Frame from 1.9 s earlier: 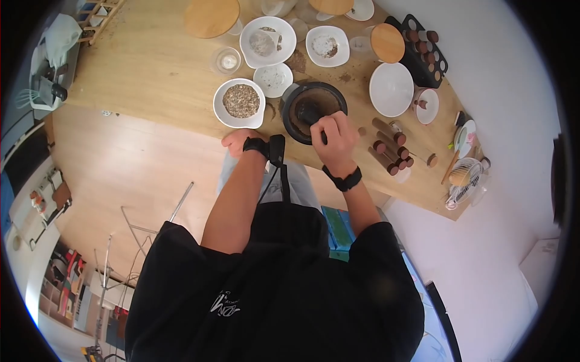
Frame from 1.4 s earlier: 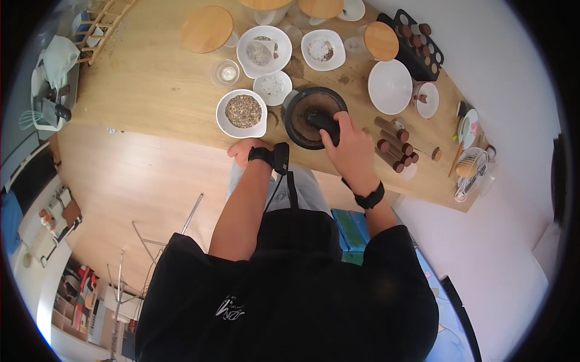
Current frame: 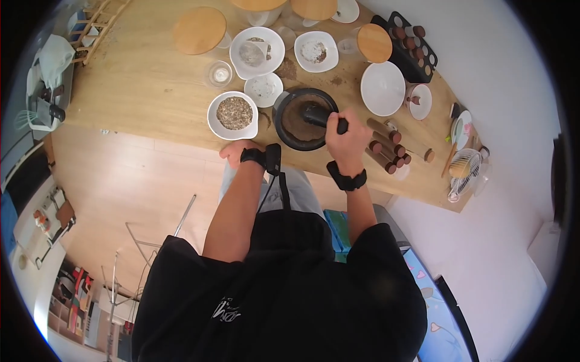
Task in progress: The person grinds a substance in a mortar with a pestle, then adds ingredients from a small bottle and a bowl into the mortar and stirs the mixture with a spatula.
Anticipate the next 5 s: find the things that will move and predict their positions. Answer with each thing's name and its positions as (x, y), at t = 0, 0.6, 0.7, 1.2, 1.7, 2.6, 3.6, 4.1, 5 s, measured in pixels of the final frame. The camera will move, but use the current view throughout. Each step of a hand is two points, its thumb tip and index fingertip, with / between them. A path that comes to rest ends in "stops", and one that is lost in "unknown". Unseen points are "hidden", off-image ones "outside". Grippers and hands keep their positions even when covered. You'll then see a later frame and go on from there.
black pestle: (323, 118) (314, 120) (311, 125) (309, 127) (309, 118) (317, 120) (317, 120) (319, 122) (310, 121)
left hand: (223, 154)/(240, 147) (223, 155)/(240, 148) (223, 156)/(241, 149) (225, 155)/(241, 150) (223, 154)/(240, 148) (232, 142)/(233, 153) (222, 155)/(245, 148) stops
right hand: (326, 117)/(331, 123) (325, 120)/(332, 123) (321, 123)/(327, 125) (322, 119)/(327, 123) (312, 113)/(321, 117) (322, 116)/(327, 123) stops

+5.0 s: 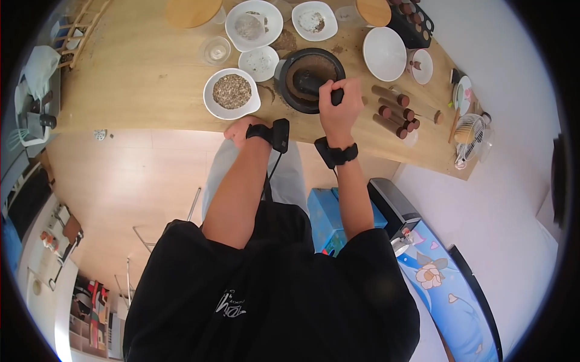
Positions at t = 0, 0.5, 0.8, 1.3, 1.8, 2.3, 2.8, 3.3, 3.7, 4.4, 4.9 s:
black pestle: (317, 87) (333, 82) (329, 78) (326, 77) (316, 75) (313, 73) (327, 80) (343, 96) (349, 97) (347, 97) (346, 101)
dark stone mortar: (310, 81) (310, 81) (310, 81) (310, 81) (310, 81) (310, 81) (311, 75) (330, 93) (335, 93) stops
left hand: (227, 134)/(247, 130) (227, 129)/(249, 128) (228, 127)/(247, 130) (232, 130)/(248, 130) (232, 125)/(245, 132) (232, 133)/(249, 130) (234, 130)/(248, 130) (244, 124)/(238, 134) (243, 123)/(238, 134) (243, 119)/(242, 129) (255, 136)/(245, 136)
right hand: (332, 80)/(339, 85) (348, 79)/(353, 85) (341, 74)/(346, 81) (335, 72)/(342, 75) (331, 70)/(338, 75) (330, 65)/(337, 67) (339, 69)/(347, 70) (357, 86)/(364, 90) (360, 93)/(365, 99) (354, 91)/(358, 96) (355, 95)/(361, 99)

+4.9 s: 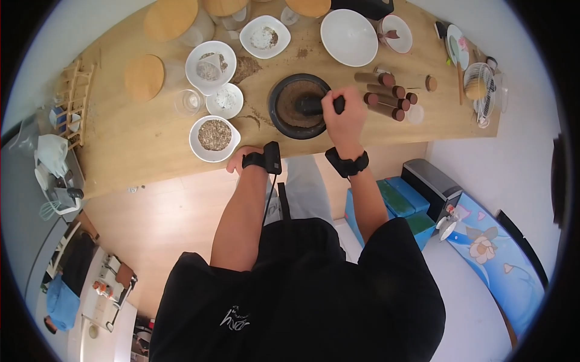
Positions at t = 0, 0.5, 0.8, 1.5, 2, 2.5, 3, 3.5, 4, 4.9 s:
black pestle: (317, 106) (311, 109) (310, 107) (311, 98) (315, 99) (306, 105) (298, 110) (297, 101) (304, 100) (301, 104)
dark stone mortar: (301, 106) (301, 106) (301, 106) (301, 106) (301, 106) (301, 106) (301, 106) (301, 106) (301, 106) (287, 109)
left hand: (259, 161)/(251, 163) (259, 156)/(250, 161) (252, 150)/(245, 161) (246, 151)/(242, 162) (246, 152)/(243, 163) (247, 152)/(244, 163) (252, 153)/(243, 163) (254, 151)/(243, 161) (253, 151)/(244, 164) (233, 158)/(249, 156)
right hand: (325, 95)/(332, 97) (323, 98)/(329, 99) (317, 95)/(323, 96) (319, 92)/(326, 94) (321, 92)/(328, 94) (317, 93)/(322, 93) (310, 94)/(316, 94) (313, 89)/(321, 92) (309, 90)/(315, 91) (308, 97)/(315, 98)

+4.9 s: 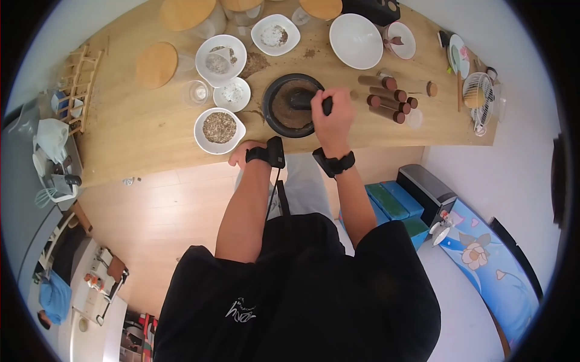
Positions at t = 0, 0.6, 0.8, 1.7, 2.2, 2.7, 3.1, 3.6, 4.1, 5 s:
black pestle: (308, 101) (310, 109) (301, 114) (308, 107) (305, 110) (309, 109) (319, 110) (306, 103) (307, 101) (294, 111)
left hand: (235, 152)/(251, 151) (238, 151)/(252, 155) (238, 149)/(251, 154) (261, 151)/(252, 157) (238, 149)/(250, 153) stops
right hand: (316, 94)/(322, 96) (318, 106)/(323, 109) (315, 103)/(322, 106) (318, 99)/(325, 102) (312, 108)/(316, 114) (317, 105)/(323, 108) (324, 107)/(329, 112) (317, 100)/(323, 102) (314, 101)/(319, 103) (307, 99)/(313, 100)

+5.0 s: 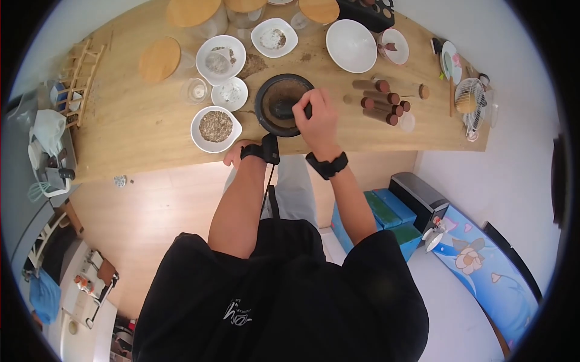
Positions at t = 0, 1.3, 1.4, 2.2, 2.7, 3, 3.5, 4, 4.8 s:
left hand: (232, 151)/(241, 157) (233, 150)/(242, 159) (234, 149)/(242, 159) (229, 157)/(245, 156) (232, 151)/(246, 155) (230, 153)/(245, 148) (232, 155)/(246, 150) (224, 159)/(244, 152) (226, 153)/(242, 152)

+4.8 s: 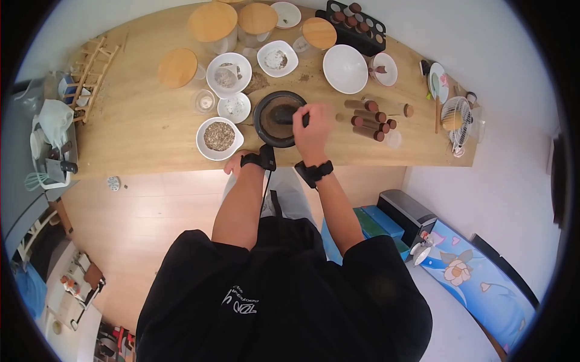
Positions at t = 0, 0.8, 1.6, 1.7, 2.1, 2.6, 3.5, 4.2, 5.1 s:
black pestle: (289, 116) (278, 124) (329, 104) (349, 91) (337, 76) stops
small glass bottle with brown cap: (349, 119) (349, 119) (349, 119) (349, 119) (349, 119) (349, 119) (351, 125) (288, 148) (275, 163)
left hand: (226, 162)/(240, 162) (231, 166)/(243, 171) (263, 132)/(248, 102) (266, 139)/(252, 102) (268, 146)/(263, 98) (266, 145)/(272, 97) (266, 145)/(268, 98) (293, 155)/(286, 151) (281, 165)/(276, 163)
right hand: (297, 111)/(303, 113) (276, 132)/(286, 119) (335, 105)/(346, 91) (355, 92)/(368, 81) (338, 79)/(353, 67) (330, 77)/(338, 65) (355, 128)/(364, 117) (302, 136)/(311, 140) (294, 169)/(300, 161)

